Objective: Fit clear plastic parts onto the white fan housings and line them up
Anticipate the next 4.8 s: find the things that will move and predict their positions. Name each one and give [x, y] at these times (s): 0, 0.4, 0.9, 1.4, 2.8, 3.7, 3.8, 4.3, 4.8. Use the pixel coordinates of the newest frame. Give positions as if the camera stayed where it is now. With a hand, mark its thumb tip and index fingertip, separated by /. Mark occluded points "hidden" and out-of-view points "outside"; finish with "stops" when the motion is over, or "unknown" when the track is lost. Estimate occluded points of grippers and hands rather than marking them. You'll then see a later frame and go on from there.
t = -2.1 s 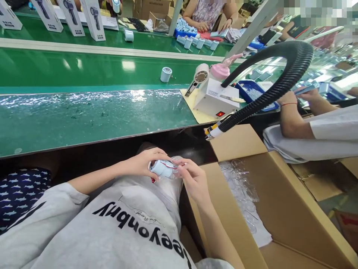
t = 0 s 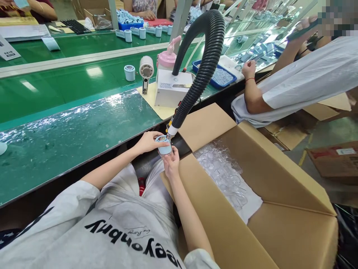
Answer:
white fan housing with wires: [164, 145] [164, 145] [162, 153] [158, 166] hidden [160, 184] [161, 187] [139, 183] [145, 172]
clear plastic sleeve: [166, 151] [166, 151] [171, 160] [259, 235] hidden hidden hidden hidden hidden
clear plastic sleeve: hidden hidden hidden hidden [184, 187] [174, 193] [174, 191] [149, 184] [156, 176]
left hand: [170, 146]/[166, 139] [171, 145]/[164, 138] [168, 147]/[157, 148] [162, 163]/[161, 161] unknown
right hand: [164, 154]/[170, 148] [165, 153]/[170, 147] [170, 158]/[170, 153] [250, 225]/[268, 227] [185, 186]/[180, 179] [169, 185]/[171, 194] [170, 183]/[173, 194] [148, 197]/[146, 182] [150, 186]/[155, 169]

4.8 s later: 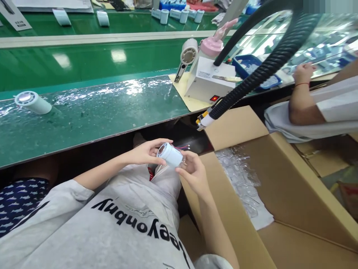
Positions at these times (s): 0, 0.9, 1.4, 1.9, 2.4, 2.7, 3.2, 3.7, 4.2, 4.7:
white fan housing with wires: [170, 155] [186, 137] [179, 165] [176, 171] [174, 172] [176, 168] [188, 140] [187, 137] [180, 166] [180, 171]
clear plastic sleeve: [180, 161] [192, 145] [188, 169] [187, 174] [182, 175] [182, 170] [189, 145] [188, 142] [189, 171] [190, 175]
left hand: [168, 165]/[174, 144] [190, 139]/[188, 130] [174, 179]/[192, 155] [168, 185]/[188, 160] unknown
right hand: [173, 168]/[179, 154] [186, 147]/[191, 140] [183, 177]/[188, 165] [184, 181]/[186, 164] [188, 172]/[182, 167] [186, 169]/[184, 162] [195, 146]/[191, 144] [193, 143]/[189, 141] [195, 164]/[187, 164] [199, 173]/[189, 167]

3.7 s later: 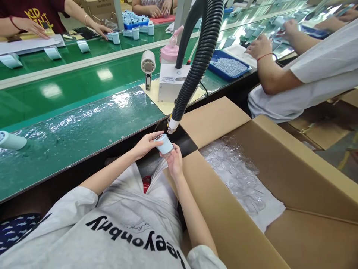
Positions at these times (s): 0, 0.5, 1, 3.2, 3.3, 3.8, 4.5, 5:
white fan housing with wires: [164, 143] [155, 176] [150, 182] hidden [142, 171] [138, 165] [148, 170] [152, 178]
clear plastic sleeve: [167, 148] [164, 180] [159, 186] hidden hidden hidden hidden hidden
clear plastic sleeve: hidden hidden hidden [208, 183] [177, 180] [154, 167] [158, 172] [163, 178]
left hand: [165, 143]/[166, 133] [148, 191]/[158, 162] [143, 200]/[155, 168] unknown
right hand: [170, 148]/[170, 146] [165, 172]/[164, 172] [163, 182]/[161, 176] [205, 180]/[200, 175] [172, 185]/[169, 171] [148, 171]/[150, 177] [155, 182]/[153, 170] [161, 190]/[160, 173]

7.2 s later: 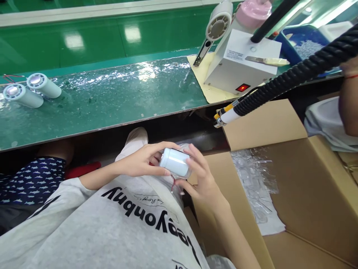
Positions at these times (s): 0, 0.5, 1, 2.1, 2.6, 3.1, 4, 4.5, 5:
white fan housing with wires: [175, 162] [169, 171] [153, 158] hidden [124, 28] stops
white fan housing with wires: [44, 86] [44, 86] [44, 86] [44, 86] [44, 94] [97, 97] [150, 139] [149, 151] [152, 143]
clear plastic sleeve: [180, 164] [171, 172] [155, 159] hidden [124, 30] stops
clear plastic sleeve: hidden hidden hidden hidden hidden [178, 148] [167, 150] [170, 146] [170, 150]
left hand: [173, 177]/[183, 151] [159, 186]/[177, 152] [139, 177]/[159, 137] unknown
right hand: [177, 180]/[182, 159] [172, 184]/[171, 163] [152, 173]/[165, 149] unknown

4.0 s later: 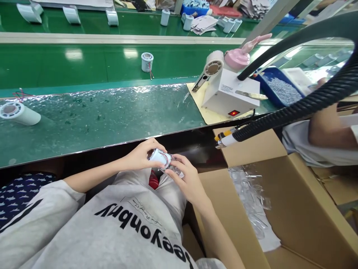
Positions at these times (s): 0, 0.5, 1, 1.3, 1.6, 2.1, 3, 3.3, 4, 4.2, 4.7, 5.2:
white fan housing with wires: [160, 158] [158, 170] [161, 161] [166, 167] [168, 164] [169, 168] [203, 154] [206, 150] [181, 169] [181, 170] [180, 170] [179, 172]
clear plastic sleeve: [175, 169] [177, 164] [176, 168] [180, 171] [181, 167] [179, 173] [205, 166] [206, 159] [190, 174] [190, 175] [188, 174] [186, 177]
left hand: [166, 166]/[166, 153] [168, 157]/[166, 168] [170, 168]/[171, 162] [166, 181]/[172, 161] [166, 176]/[175, 156] [166, 181]/[178, 156] [206, 154]/[205, 147] [208, 151]/[206, 143] [175, 184]/[195, 161] [173, 184]/[193, 161] [172, 186]/[192, 162] [172, 187]/[191, 163]
right hand: [166, 168]/[163, 164] [169, 170]/[165, 158] [166, 172]/[167, 173] [176, 166]/[178, 176] [178, 167]/[177, 170] [172, 181]/[176, 166] [198, 163]/[205, 159] [200, 160]/[207, 154] [183, 183]/[189, 168] [185, 183]/[189, 166] [192, 173]/[187, 166] [195, 167]/[181, 171]

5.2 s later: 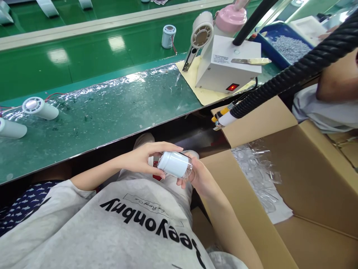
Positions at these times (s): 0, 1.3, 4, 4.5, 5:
white fan housing with wires: [173, 164] [173, 164] [131, 50] stops
white fan housing with wires: [41, 108] [41, 108] [22, 117] [142, 165] [161, 159]
clear plastic sleeve: [182, 167] [178, 166] [132, 51] stops
clear plastic sleeve: hidden hidden hidden [167, 156] [177, 162]
left hand: [167, 180]/[185, 151] [171, 174]/[180, 151] [65, 114]/[53, 110] [158, 155]/[154, 163] [168, 173]/[169, 152]
right hand: [190, 155]/[178, 161] [177, 177]/[183, 170] unknown

